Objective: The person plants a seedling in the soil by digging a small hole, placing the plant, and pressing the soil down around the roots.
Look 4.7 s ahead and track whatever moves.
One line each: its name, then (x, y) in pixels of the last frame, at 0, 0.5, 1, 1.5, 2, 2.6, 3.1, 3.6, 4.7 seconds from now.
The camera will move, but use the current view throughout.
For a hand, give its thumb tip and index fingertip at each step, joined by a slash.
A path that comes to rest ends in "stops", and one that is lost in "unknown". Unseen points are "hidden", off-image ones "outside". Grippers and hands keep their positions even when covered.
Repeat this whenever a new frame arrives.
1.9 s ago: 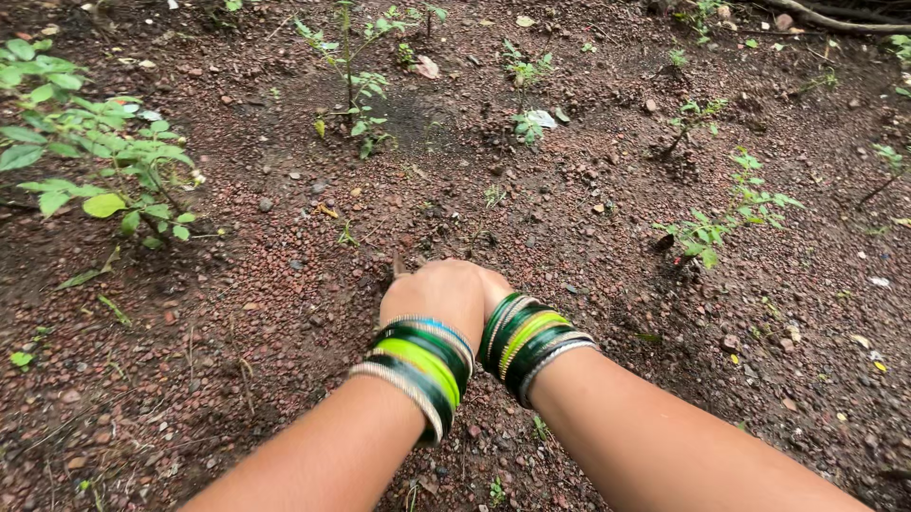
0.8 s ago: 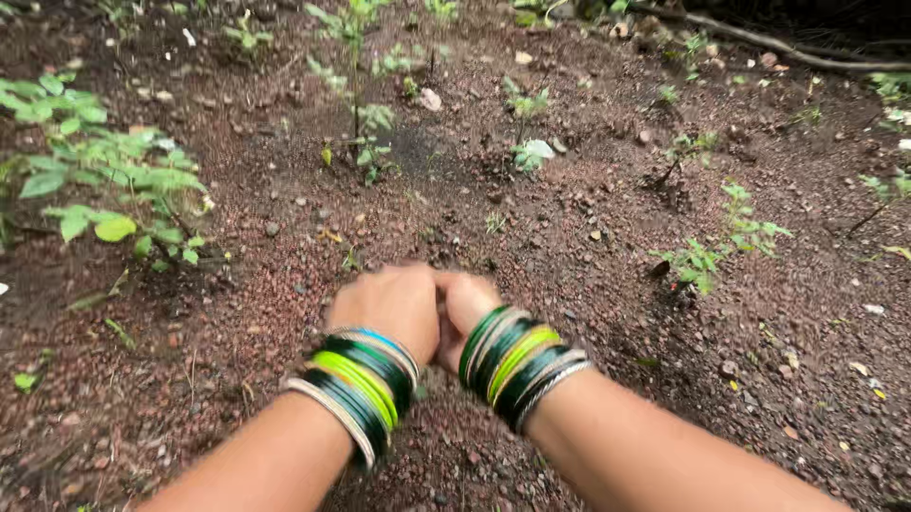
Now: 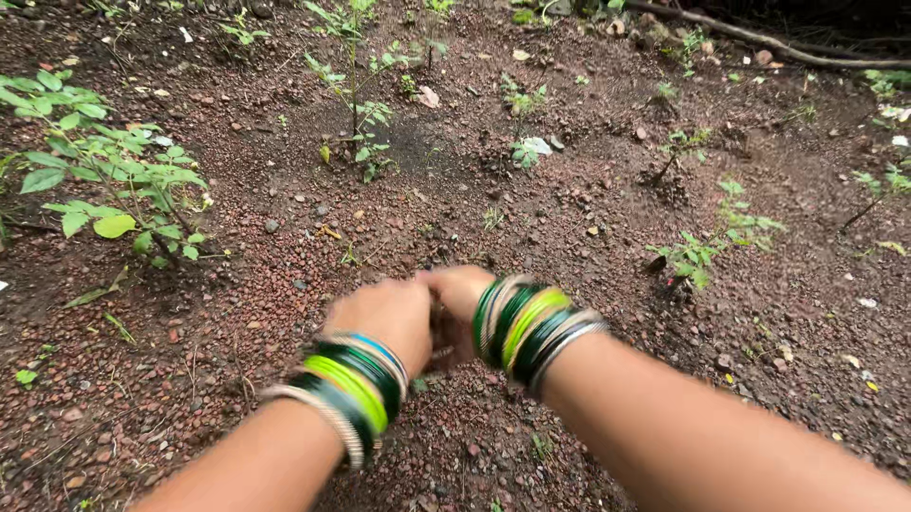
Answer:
rusty hand hoe with wooden handle: (434, 320) (424, 301) (414, 282) (421, 305) (426, 286) (404, 298) (405, 282) (356, 303) (350, 317)
left hand: (416, 326)/(410, 319) (424, 324)/(419, 322) (403, 292)/(417, 297) (417, 317)/(414, 319) (411, 301)/(415, 299) (385, 315)/(401, 310) (384, 302)/(386, 296) (343, 314)/(358, 308) (331, 325)/(347, 318)
right hand: (421, 277)/(408, 311) (435, 304)/(429, 312) (448, 265)/(439, 285) (474, 243)/(464, 268) (484, 225)/(466, 254) (478, 221)/(463, 252) (475, 220)/(461, 251) (475, 219)/(462, 249) (441, 213)/(431, 245)

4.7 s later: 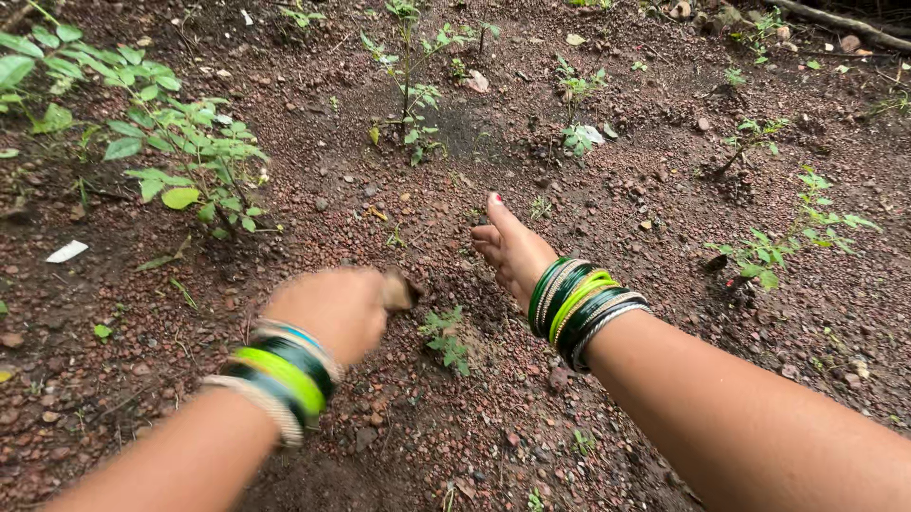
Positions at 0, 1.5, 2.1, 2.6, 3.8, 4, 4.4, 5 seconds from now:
rusty hand hoe with wooden handle: (394, 292) (432, 286) (455, 290) (462, 292) (471, 306) (460, 279) (475, 298) (354, 297)
left hand: (376, 298)/(392, 293) (423, 292)/(439, 291) (442, 304)/(455, 303) (442, 313)/(452, 310) (460, 316)/(475, 315) (448, 299)/(471, 305) (461, 314)/(460, 318) (349, 307)/(345, 305)
right hand: (494, 194)/(477, 228) (509, 195)/(487, 228) (514, 197)/(494, 228) (518, 197)/(498, 228) (515, 199)/(495, 230) (515, 203)/(494, 234) (512, 205)/(494, 236) (502, 200)/(487, 233)

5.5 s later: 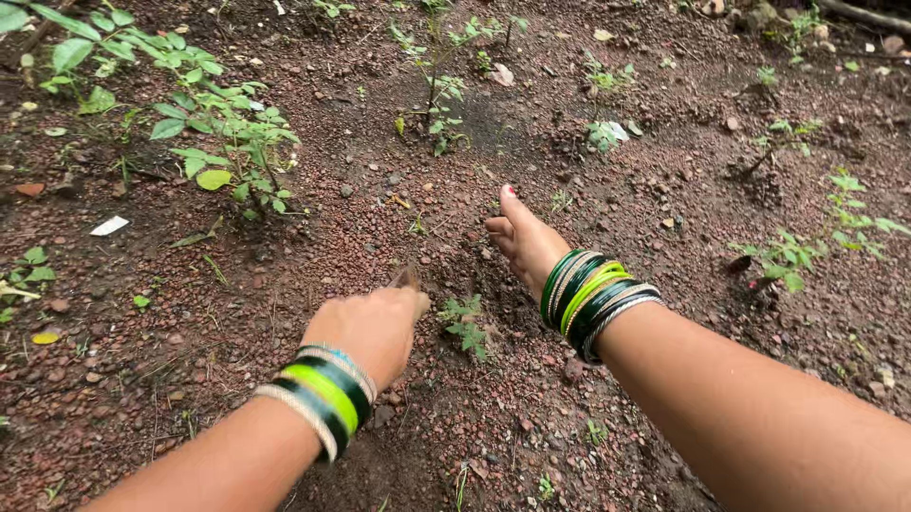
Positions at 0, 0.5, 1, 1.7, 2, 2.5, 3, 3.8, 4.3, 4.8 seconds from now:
rusty hand hoe with wooden handle: (408, 287) (408, 272) (410, 255) (417, 249) (433, 264) (413, 222) (322, 246) (310, 308) stops
left hand: (401, 309)/(419, 296) (391, 285)/(391, 278) (394, 282)/(410, 275) (404, 281)/(421, 272) (421, 281)/(423, 272) (394, 257)/(397, 240) (353, 288)/(351, 266) (473, 290)/(467, 260) (466, 324)/(473, 306) (459, 302)/(454, 286)
right hand: (509, 184)/(493, 217) (508, 183)/(494, 216) (501, 187)/(487, 219) (520, 182)/(497, 215) (518, 182)/(497, 214) (519, 190)/(501, 219) (489, 246)/(496, 250) (484, 309)/(487, 287) (509, 334)/(485, 301) (512, 325)/(514, 285)

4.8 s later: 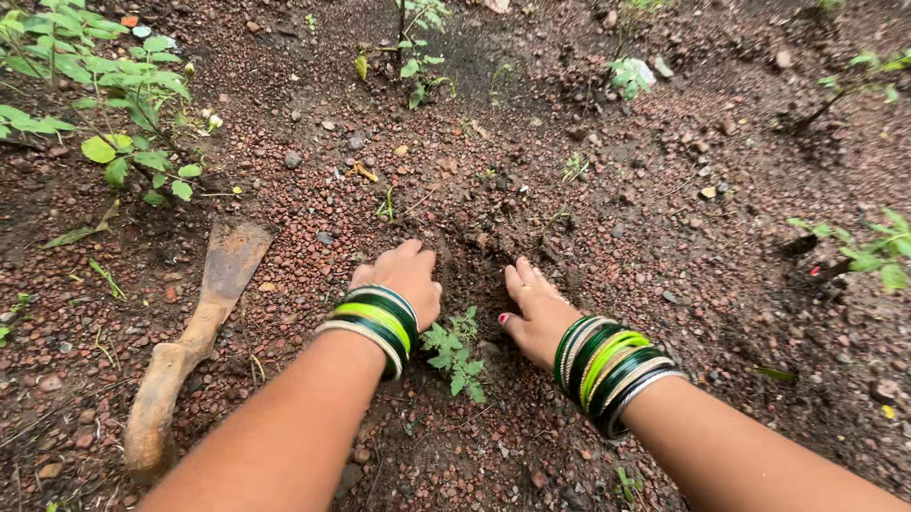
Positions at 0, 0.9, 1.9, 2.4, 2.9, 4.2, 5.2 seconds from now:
left hand: (437, 289)/(433, 266) (437, 308)/(454, 290) (422, 328)/(441, 296) (439, 294)/(425, 247) (451, 306)/(468, 288) (424, 346)/(422, 321) (382, 344)/(408, 314)
right hand: (506, 315)/(511, 263) (522, 309)/(516, 278) (488, 344)/(484, 299) (496, 307)/(512, 260) (492, 326)/(467, 295) (480, 362)/(489, 313) (479, 354)/(482, 301)

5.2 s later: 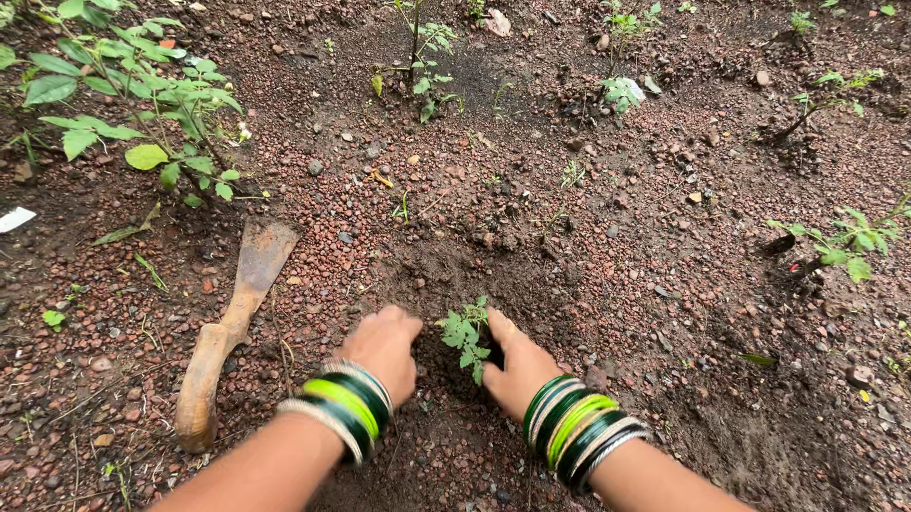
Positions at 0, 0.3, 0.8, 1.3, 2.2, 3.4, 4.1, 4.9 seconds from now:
left hand: (401, 354)/(423, 327) (412, 350)/(426, 335) (458, 315)/(448, 271) (438, 322)/(451, 292) (426, 369)/(433, 343) (462, 398)/(451, 336) (435, 362)/(456, 312) (430, 386)/(420, 327)
right hand: (490, 364)/(490, 315) (499, 361)/(493, 331) (491, 306)/(477, 266) (490, 324)/(468, 289) (481, 380)/(491, 332) (478, 398)/(490, 334) (502, 375)/(470, 317) (478, 381)/(492, 324)

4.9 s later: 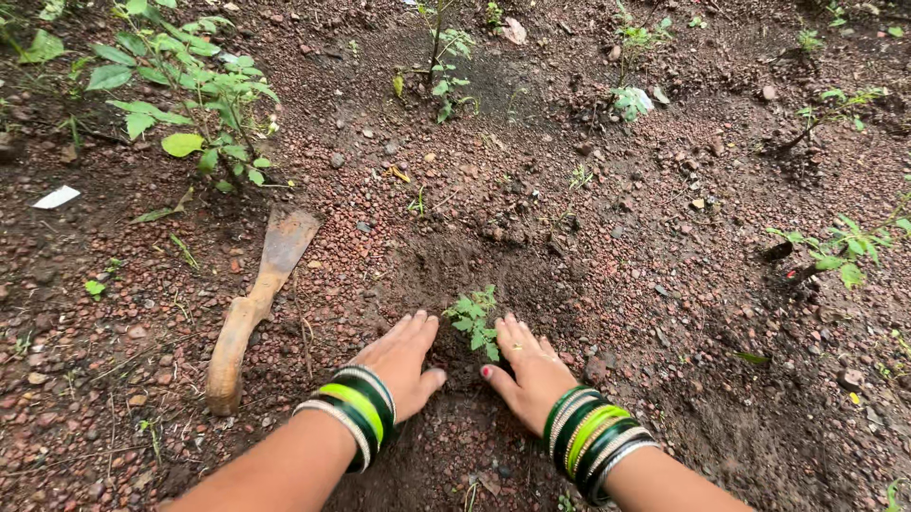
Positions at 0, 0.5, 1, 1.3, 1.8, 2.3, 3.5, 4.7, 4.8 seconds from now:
left hand: (439, 373)/(431, 316) (465, 388)/(464, 359) (457, 354)/(442, 332) (458, 354)/(443, 330) (435, 359)/(432, 309) (449, 370)/(451, 310) (442, 394)/(447, 325) (444, 356)/(450, 293) (441, 362)/(449, 297)
right hand: (484, 371)/(500, 317) (487, 382)/(501, 352) (491, 367)/(498, 349) (488, 362)/(499, 339) (471, 376)/(475, 312) (465, 373)/(470, 314) (459, 387)/(469, 329) (460, 361)/(458, 299) (460, 365)/(456, 302)

